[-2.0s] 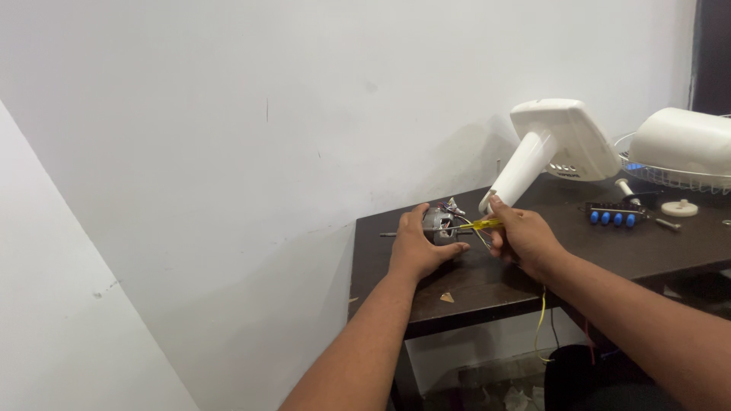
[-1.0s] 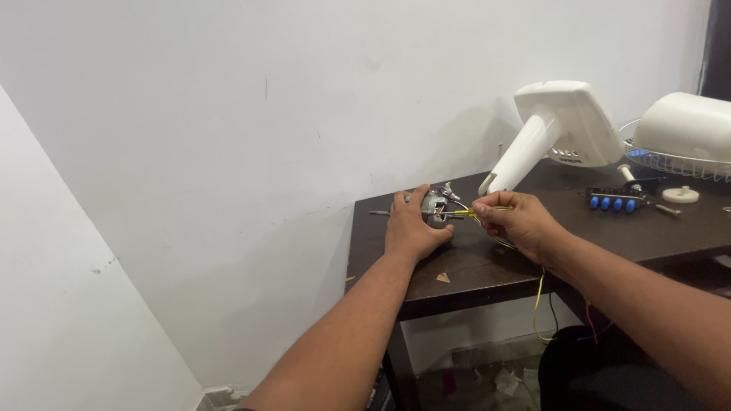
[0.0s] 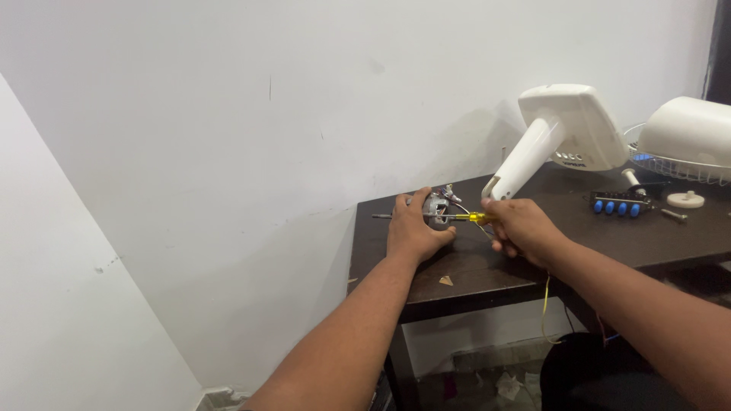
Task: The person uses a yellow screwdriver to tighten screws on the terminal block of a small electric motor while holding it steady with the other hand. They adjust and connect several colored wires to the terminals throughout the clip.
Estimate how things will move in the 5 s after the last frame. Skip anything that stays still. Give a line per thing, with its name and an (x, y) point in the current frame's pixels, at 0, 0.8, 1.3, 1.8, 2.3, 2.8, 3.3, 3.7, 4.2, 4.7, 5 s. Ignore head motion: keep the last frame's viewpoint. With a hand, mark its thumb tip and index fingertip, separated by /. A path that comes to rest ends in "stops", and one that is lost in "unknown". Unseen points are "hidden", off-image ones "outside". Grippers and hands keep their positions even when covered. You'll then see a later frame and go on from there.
right hand: (486, 201)/(490, 225) (475, 205)/(482, 228) (474, 215)/(475, 214) (472, 210)/(476, 226) (477, 208)/(480, 233) (475, 207)/(473, 216) (471, 220)/(472, 215) (478, 209)/(480, 230) (484, 196)/(474, 219) (475, 216)/(472, 213) (480, 201)/(477, 205)

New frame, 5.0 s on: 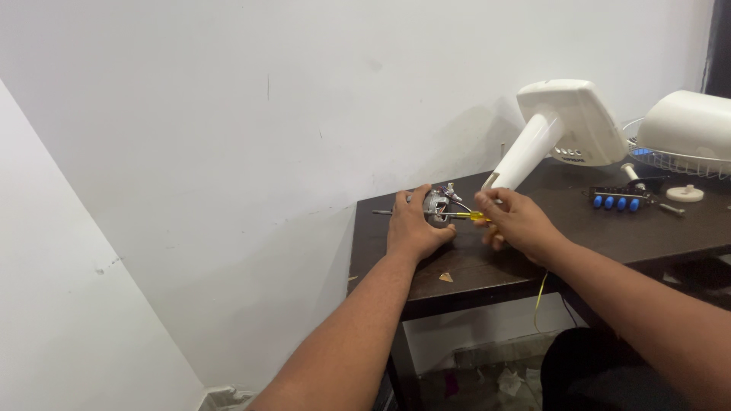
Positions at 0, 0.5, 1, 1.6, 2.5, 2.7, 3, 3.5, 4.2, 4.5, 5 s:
yellow screwdriver: (474, 216) (471, 214) (467, 217) (475, 221) (463, 216) (462, 218) (468, 211) (494, 216) (529, 223) stops
left hand: (452, 232)/(426, 187) (453, 232)/(428, 187) (454, 233)/(428, 187) (455, 232)/(429, 186) (453, 233)/(427, 186) (453, 233)/(427, 186) (453, 231)/(422, 183) (467, 233)/(405, 186) (454, 227)/(413, 190) stops
right hand: (481, 199)/(478, 202) (477, 213)/(474, 204) (474, 211)/(472, 220) (478, 206)/(483, 234) (469, 211)/(470, 222) (466, 226)/(469, 218) (469, 218)/(475, 210) (483, 195)/(484, 192) (444, 207)/(453, 203) stops

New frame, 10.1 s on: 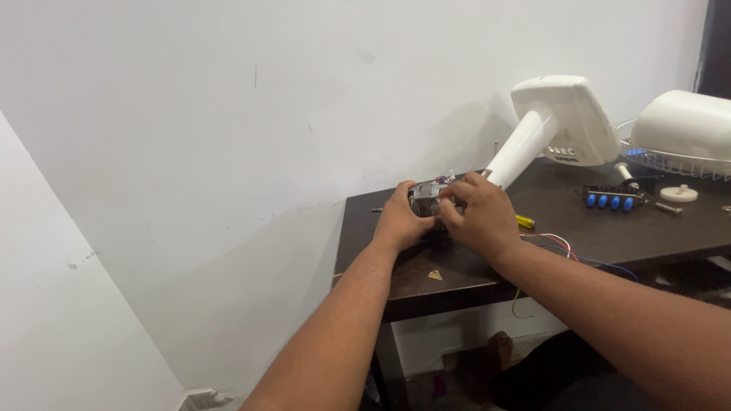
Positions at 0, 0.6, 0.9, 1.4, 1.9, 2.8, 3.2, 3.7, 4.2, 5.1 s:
long thin metal screw: hidden hidden hidden hidden hidden hidden (454, 201) (459, 193) (454, 186) (704, 200)
left hand: (441, 220)/(413, 184) (442, 222)/(413, 184) (443, 223)/(414, 185) (447, 223)/(412, 183) (445, 221)/(412, 182) (449, 218)/(418, 179) (452, 220)/(419, 179) (453, 209)/(420, 180) (449, 202)/(407, 176) (419, 193)/(405, 172)
right hand: (445, 201)/(445, 197) (444, 199)/(446, 192) (442, 200)/(448, 190) (444, 197)/(447, 192) (447, 196)/(453, 191) (452, 193)/(456, 186) (462, 188)/(466, 184) (467, 174)/(472, 182) (461, 174)/(467, 181) (717, 212)/(722, 210)

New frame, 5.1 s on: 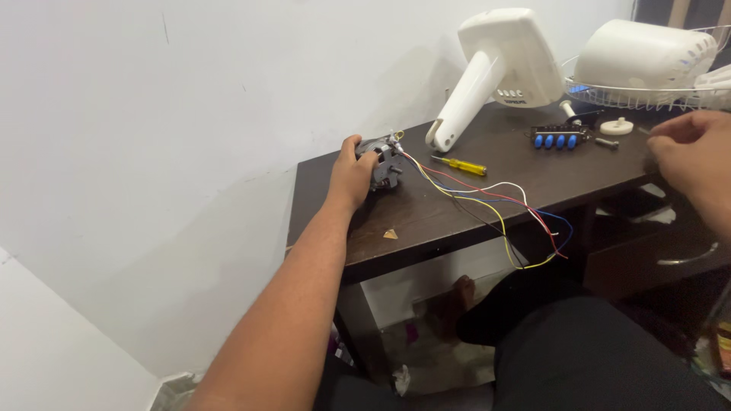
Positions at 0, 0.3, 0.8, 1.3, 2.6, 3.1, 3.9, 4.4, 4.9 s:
bundle of colored wires: (485, 196) (485, 196) (485, 196) hidden (396, 187) (399, 186) (405, 173) (389, 183) (398, 178)
long thin metal screw: (644, 131) (632, 144) hidden hidden hidden hidden hidden hidden hidden
left hand: (373, 158)/(356, 138) (373, 162)/(350, 134) (365, 159)/(355, 126) (385, 165)/(366, 126) (398, 160)/(380, 131) (379, 144)/(354, 119) (395, 150)/(401, 146) (389, 146)/(390, 132) (414, 164)/(392, 135)
right hand: (656, 142)/(660, 139) (643, 147)/(637, 144) (567, 109)/(575, 105) (379, 152)/(385, 133) (408, 146)/(397, 150) (396, 163)/(397, 176) (410, 141)/(404, 149) (398, 162)/(393, 169) (408, 159)/(414, 159)

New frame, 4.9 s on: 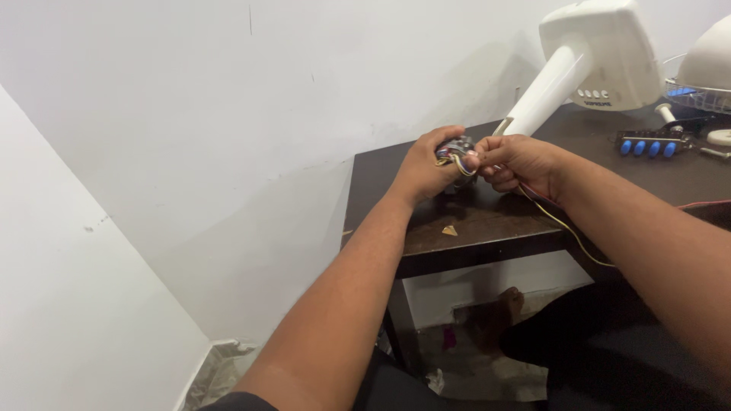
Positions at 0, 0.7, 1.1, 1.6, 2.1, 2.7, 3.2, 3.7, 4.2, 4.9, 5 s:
small electric motor: (456, 163) (454, 165) (456, 169) (451, 185) (453, 156) stops
bundle of colored wires: (485, 171) (455, 144) (458, 142) (440, 152) (420, 162) (414, 160) (443, 121) (412, 120) (385, 119) (382, 132) (380, 136)
left hand: (480, 163)/(458, 131) (469, 144)/(464, 123) (467, 135)/(460, 129) (457, 146)/(462, 143) (439, 124)/(448, 131) (429, 110)/(445, 137) (437, 126)/(437, 117) (369, 122)/(397, 129) (367, 132)/(392, 156) (362, 131)/(363, 134) (363, 142)/(340, 163)
right hand: (473, 157)/(480, 158) (457, 164)/(461, 170) (483, 147)/(493, 148) (435, 145)/(436, 147) (428, 223)/(429, 215) (441, 159)/(446, 108) (445, 152)/(458, 129) stops

